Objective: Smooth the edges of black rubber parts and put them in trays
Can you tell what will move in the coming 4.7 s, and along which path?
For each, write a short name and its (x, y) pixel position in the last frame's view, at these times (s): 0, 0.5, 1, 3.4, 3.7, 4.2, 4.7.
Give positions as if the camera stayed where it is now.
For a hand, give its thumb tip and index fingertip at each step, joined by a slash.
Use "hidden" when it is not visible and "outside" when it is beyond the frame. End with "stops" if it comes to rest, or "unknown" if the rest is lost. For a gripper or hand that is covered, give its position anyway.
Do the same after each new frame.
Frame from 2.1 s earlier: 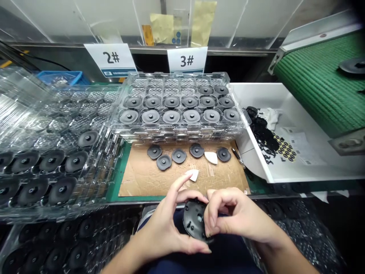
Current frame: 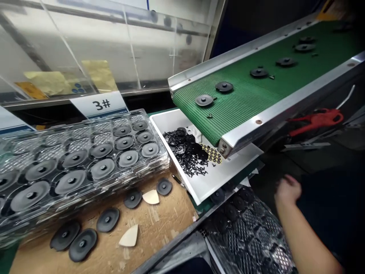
black rubber part: (204, 100) (201, 101) (101, 245) outside outside outside outside
cream wedge-shaped sponge: (129, 237) (129, 237) (129, 237) outside (121, 253) (126, 238) (61, 266)
right hand: (272, 170)/(277, 166) (191, 109)/(187, 90) outside outside (116, 250)/(116, 242) (117, 251)/(118, 240) outside/(34, 273)

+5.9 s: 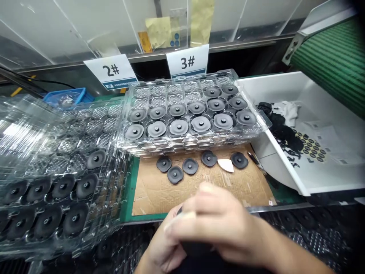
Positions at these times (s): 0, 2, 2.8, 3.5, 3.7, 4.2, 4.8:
black rubber part: (194, 244) (200, 232) (199, 225) (198, 226) (195, 216) (186, 193) (187, 197)
cream wedge-shaped sponge: hidden (184, 193) (205, 194) (204, 193) (205, 195) (209, 191) (208, 190)
left hand: (195, 217)/(203, 210) (201, 220)/(215, 217) (190, 223)/(208, 202) (183, 219)/(203, 199) (179, 209)/(196, 192) (174, 194)/(183, 178) (176, 198)/(187, 186)
right hand: (196, 218)/(179, 219) (200, 205)/(186, 202) (208, 191)/(201, 189) (208, 193)/(201, 187) (210, 194)/(201, 189) (210, 195)/(204, 187) (212, 191)/(205, 183)

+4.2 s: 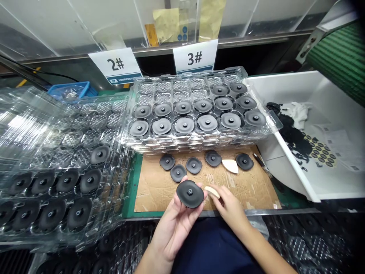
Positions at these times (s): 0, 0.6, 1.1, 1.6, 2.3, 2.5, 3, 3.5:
black rubber part: (190, 193) (191, 198) (196, 209) (195, 199) (191, 193) (188, 191) (187, 189) (182, 189)
cream wedge-shaped sponge: (212, 191) (212, 191) (200, 198) (201, 217) (208, 194) (193, 205) (213, 203) (214, 223)
left hand: (179, 194)/(186, 178) (180, 198)/(192, 186) (191, 206)/(195, 185) (198, 203)/(198, 182) (191, 197)/(185, 172) (184, 193)/(180, 172) (178, 196)/(174, 171) (178, 197)/(173, 172)
right hand: (214, 196)/(207, 187) (216, 192)/(209, 183) (213, 207)/(203, 189) (204, 214)/(187, 206) (214, 210)/(201, 198) (210, 214)/(196, 202) (216, 204)/(209, 194) (215, 217)/(205, 214)

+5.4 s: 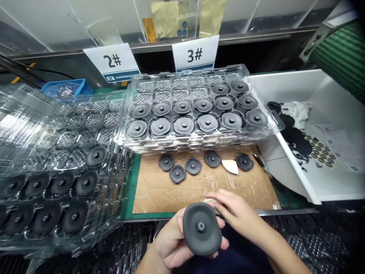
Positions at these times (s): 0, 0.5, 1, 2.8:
cream wedge-shaped sponge: (210, 201) (201, 198) hidden hidden
left hand: (191, 217)/(215, 211) (204, 235)/(208, 196) (194, 230)/(195, 192) unknown
right hand: (218, 200)/(207, 195) (210, 218)/(192, 217) (204, 209)/(187, 209) (207, 213)/(190, 211)

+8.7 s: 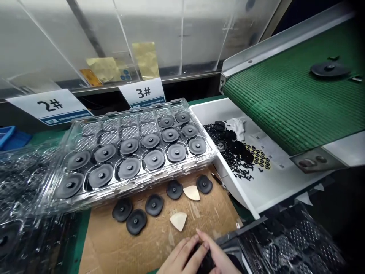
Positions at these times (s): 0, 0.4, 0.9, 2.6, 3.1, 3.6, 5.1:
black rubber part: (204, 259) (186, 269) (116, 268) outside outside outside outside
cream wedge-shaped sponge: (179, 221) (179, 221) (164, 234) hidden outside outside outside
left hand: outside/(207, 244) outside outside/(115, 247) outside unknown

